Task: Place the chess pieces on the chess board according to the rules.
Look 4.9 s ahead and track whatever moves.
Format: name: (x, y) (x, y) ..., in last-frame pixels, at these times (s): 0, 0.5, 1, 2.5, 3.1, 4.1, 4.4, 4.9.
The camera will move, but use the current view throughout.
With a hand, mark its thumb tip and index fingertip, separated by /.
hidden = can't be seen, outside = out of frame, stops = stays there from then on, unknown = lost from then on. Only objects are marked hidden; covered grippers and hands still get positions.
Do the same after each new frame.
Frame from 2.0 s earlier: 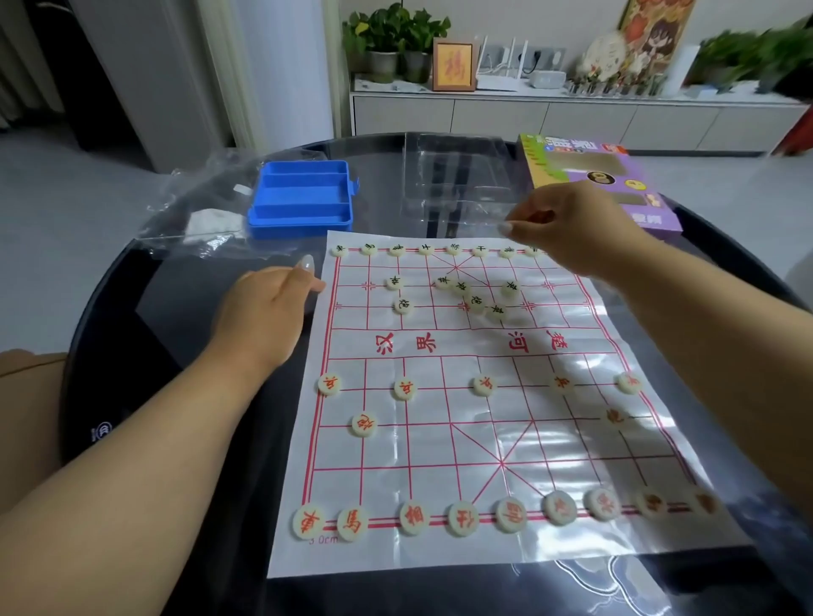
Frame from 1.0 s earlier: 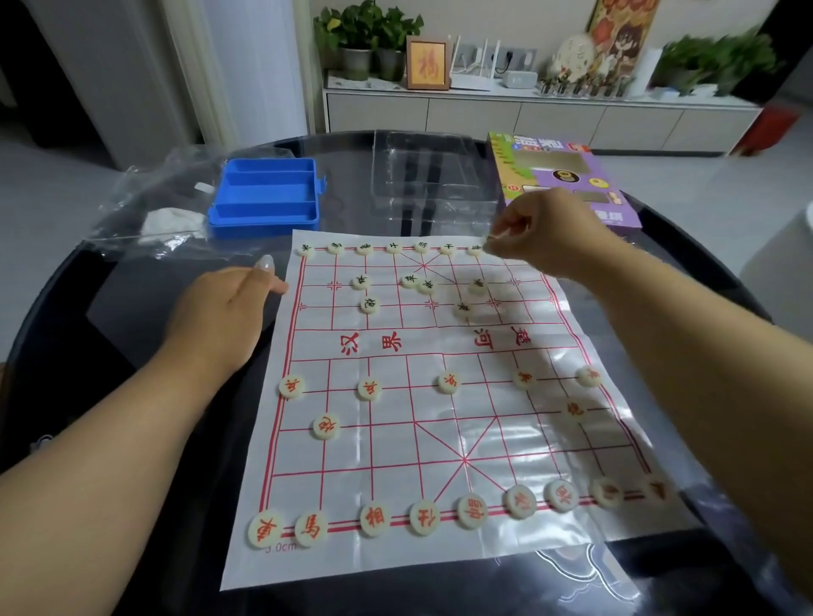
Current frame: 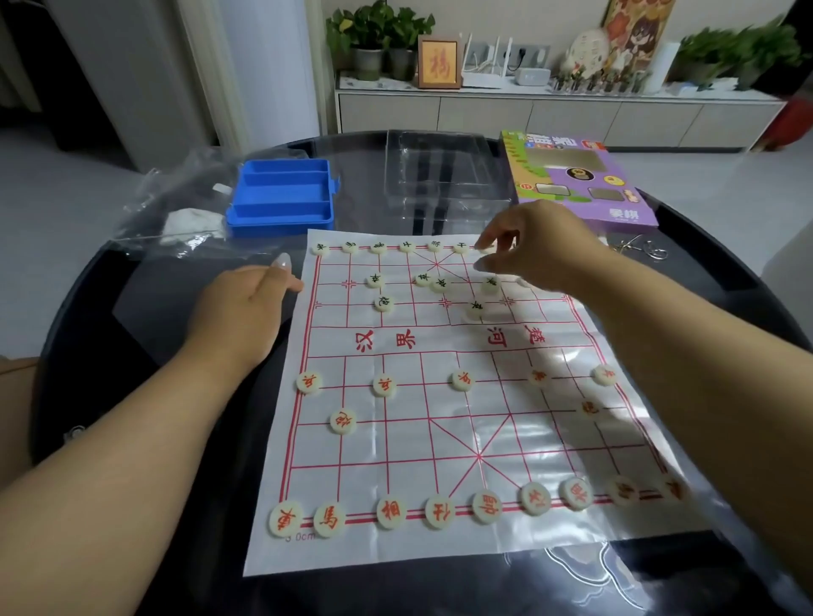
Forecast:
round black cannon chess piece: (382, 304) (383, 305) (345, 279) stops
round black soldier chess piece: (423, 281) hidden hidden hidden (417, 278) (380, 302) stops
left hand: (277, 251)/(303, 282) (275, 250)/(301, 281) (299, 277)/(305, 279) (309, 276)/(308, 280) (313, 282)/(309, 282) (282, 256)/(306, 281) stops
right hand: (474, 261)/(477, 243) (375, 303)/(375, 287) (335, 276)/(336, 263) (352, 263)/(343, 255) (415, 282)/(410, 269) (439, 288)/(435, 272) (440, 287)/(433, 274) (446, 300)/(430, 288)

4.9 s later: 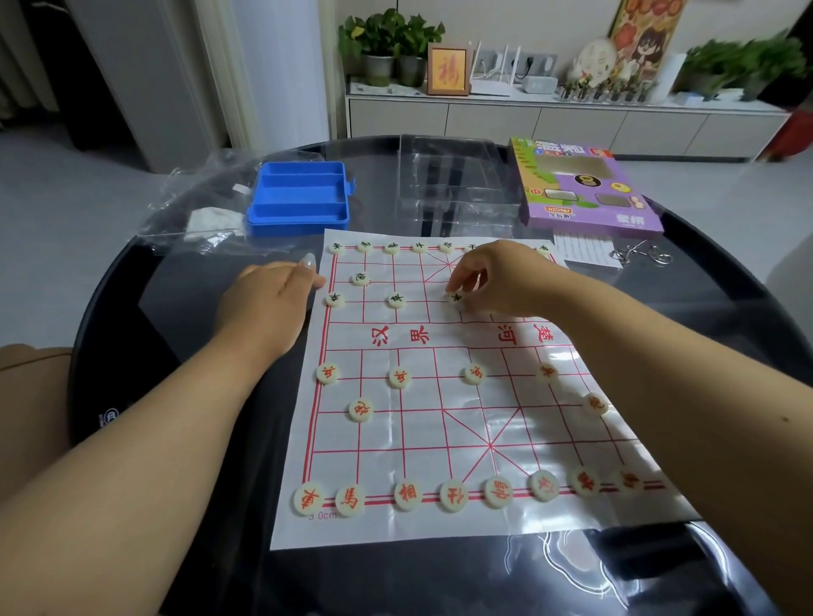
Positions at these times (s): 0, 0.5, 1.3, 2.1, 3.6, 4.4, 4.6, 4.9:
round black soldier chess piece: hidden hidden (502, 285) hidden (514, 299) hidden hidden hidden
round black soldier chess piece: (487, 306) (487, 306) (487, 306) (487, 306) (576, 298) hidden hidden hidden
right hand: (458, 299)/(443, 287) (483, 287)/(478, 274) (507, 285)/(495, 277) (504, 301)/(496, 280) (575, 307)/(568, 292) (391, 238)/(390, 224) (362, 217)/(360, 208) (341, 232)/(345, 224)

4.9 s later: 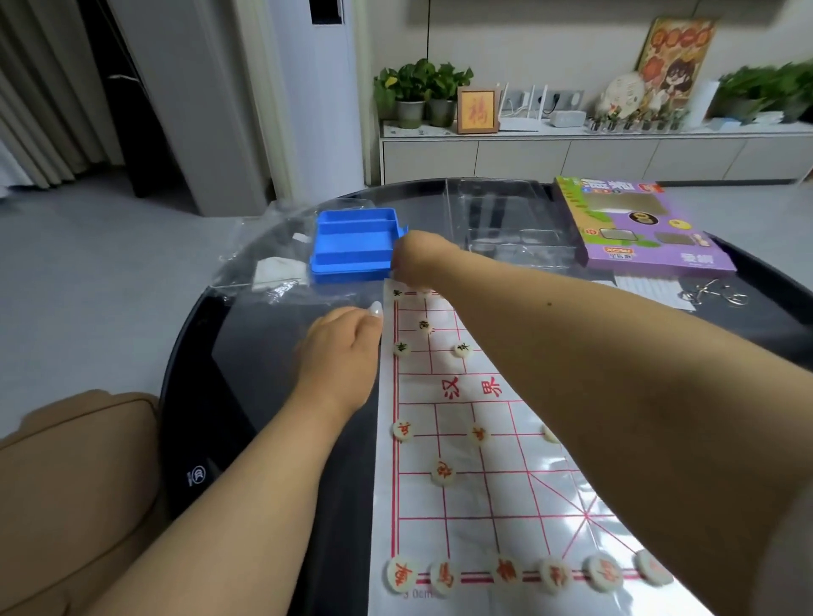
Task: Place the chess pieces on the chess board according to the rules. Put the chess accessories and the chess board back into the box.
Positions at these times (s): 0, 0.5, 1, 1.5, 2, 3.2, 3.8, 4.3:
blue plastic case with clear lid: (356, 244) (345, 233) (341, 197) (439, 288) (685, 546) outside (607, 329) (528, 284)
left hand: (368, 300)/(377, 329) (367, 297)/(375, 318) (273, 263)/(299, 254) (348, 331)/(246, 266) outside/(526, 477) outside/(604, 537) (524, 327)/(540, 321) (475, 271)/(474, 262)
right hand: (397, 277)/(400, 269) (371, 242)/(381, 240) (384, 217)/(398, 229) (514, 332)/(522, 339) (795, 452)/(758, 374) outside/(778, 540) (771, 289)/(753, 314) (670, 288)/(686, 303)

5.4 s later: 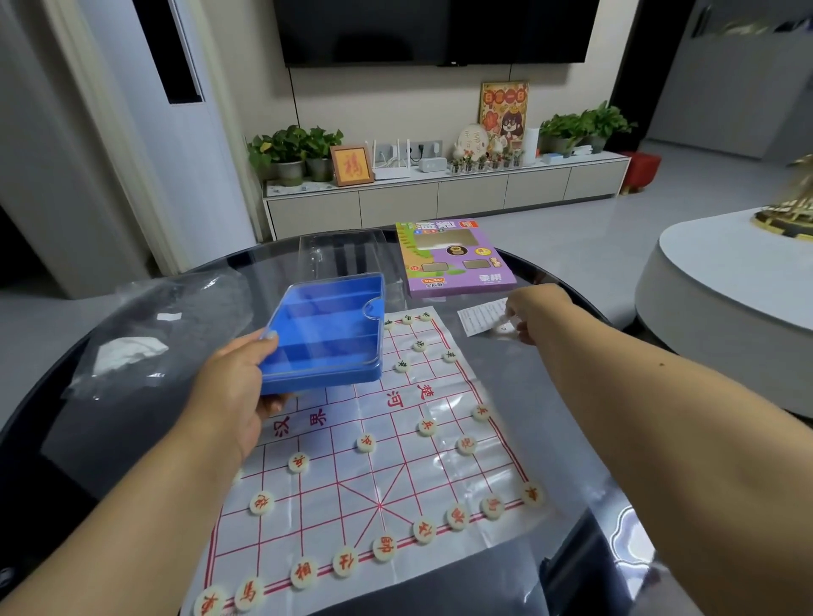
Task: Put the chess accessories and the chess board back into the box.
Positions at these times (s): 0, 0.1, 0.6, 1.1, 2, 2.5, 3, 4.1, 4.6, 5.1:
blue plastic case with clear lid: (324, 333) (322, 331) (303, 317) (266, 273) (313, 244) (348, 252) (343, 258) (318, 245) (344, 250) (355, 255)
clear plastic packaging tray: (346, 257) (346, 257) (346, 257) (346, 257) (346, 257) (346, 257) (335, 263) (332, 247) (361, 253) (371, 258)
white instruction slip: (485, 318) (490, 319) (470, 294) (382, 249) (333, 268) (333, 268) (333, 268) hidden hidden hidden
metal wire ring puzzle: (498, 303) (498, 303) (498, 303) (498, 303) (498, 303) (498, 303) (498, 303) hidden hidden (490, 332)
left hand: (276, 332)/(280, 325) (274, 330)/(278, 325) (253, 321)/(259, 323) (221, 277)/(221, 285) (275, 236)/(282, 247) (298, 257)/(300, 255) (310, 255)/(305, 273) (302, 261)/(303, 265) (325, 267)/(325, 273) (335, 270)/(337, 277)
right hand: (512, 315)/(513, 312) (518, 312)/(516, 310) (499, 290)/(501, 286) (411, 255)/(405, 249) (383, 269)/(377, 253) (383, 273)/(372, 255) (368, 292)/(376, 294) (404, 250)/(403, 246) (470, 312)/(480, 308) (486, 318)/(474, 307)

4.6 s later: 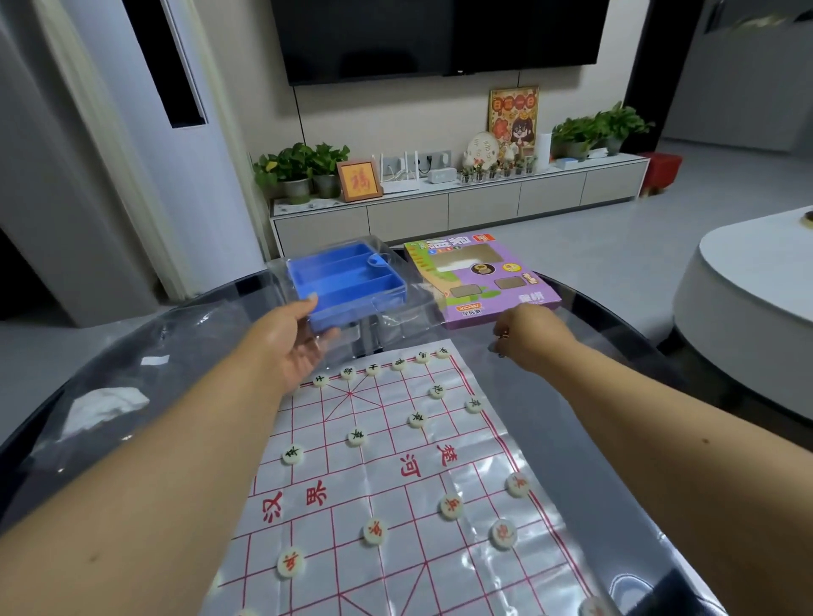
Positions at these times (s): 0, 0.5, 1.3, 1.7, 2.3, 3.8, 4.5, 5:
blue plastic case with clear lid: (346, 282) (358, 287) (392, 295) (393, 292) (387, 293) (375, 265) (450, 247) (516, 226)
clear plastic packaging tray: (360, 298) (371, 310) (405, 330) (411, 326) (414, 326) (400, 290) (501, 268) (556, 240)
metal wire ring puzzle: hidden (519, 371) (465, 320) (469, 312) (449, 328) hidden (476, 291) (537, 262)
metal wire ring puzzle: hidden hidden hidden hidden hidden (452, 262) (525, 250) (592, 227)
left hand: (323, 302)/(325, 309) (335, 306)/(337, 314) (367, 316)/(369, 324) (367, 313)/(371, 320) (363, 315)/(363, 319) (367, 281)/(370, 289) (400, 257)/(432, 283) (435, 276)/(453, 302)
right hand: (493, 345)/(505, 339) (514, 354)/(498, 339) (465, 299)/(466, 298) (471, 288)/(465, 290) (539, 340)/(541, 339) (473, 231)/(537, 214) (491, 264)/(493, 275) (555, 237)/(554, 245)

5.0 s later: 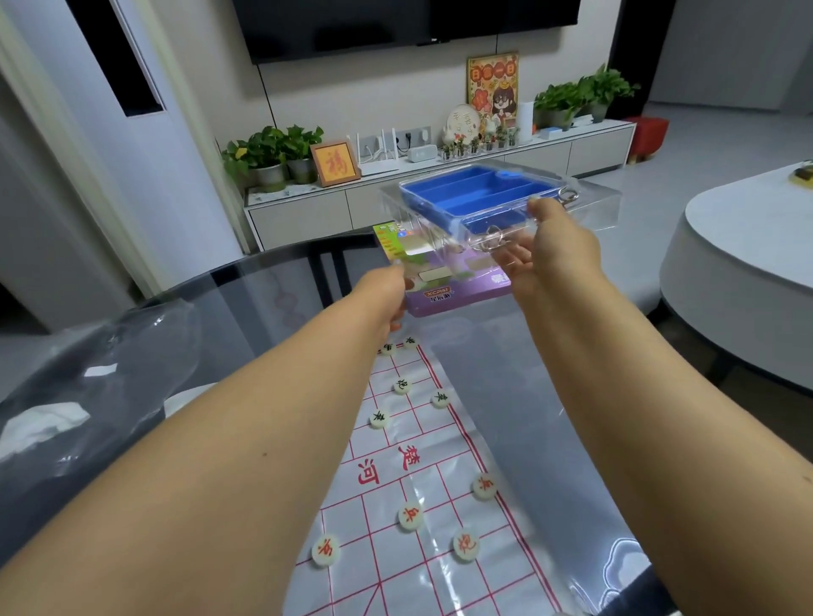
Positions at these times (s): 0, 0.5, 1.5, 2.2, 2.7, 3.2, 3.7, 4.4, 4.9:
blue plastic case with clear lid: (478, 199) (472, 200) (345, 229) (343, 290) (354, 274) (378, 262) (379, 263) (339, 279) (315, 298)
purple cardboard game box: (442, 269) (438, 262) (311, 292) (300, 249) (303, 247) (312, 246) (316, 248) (319, 253) (305, 274)
clear plastic packaging tray: (498, 212) (494, 213) (377, 244) (384, 290) (383, 279) (406, 262) (407, 263) (372, 288) (333, 297)
metal wire ring puzzle: (492, 239) (488, 239) (470, 254) (477, 283) (461, 274) (438, 280) (431, 284) (354, 316) hidden
metal wire ring puzzle: (565, 197) (560, 197) (470, 188) (444, 223) (465, 223) (468, 233) (466, 238) (411, 263) hidden
left hand: (396, 261)/(418, 287) (420, 289)/(414, 289) (244, 282)/(251, 276) (249, 271)/(265, 260) (255, 298)/(265, 254) (254, 302)/(280, 253) (264, 304)/(285, 257) (269, 279)/(282, 259) (240, 290)/(251, 271)
right hand: (518, 209)/(517, 218) (513, 207)/(514, 220) (465, 197)/(445, 206) (453, 232)/(439, 250) (459, 232)/(447, 240) (462, 236)/(455, 248) (466, 243)/(460, 259) (390, 271)/(381, 296) (351, 298)/(389, 322)

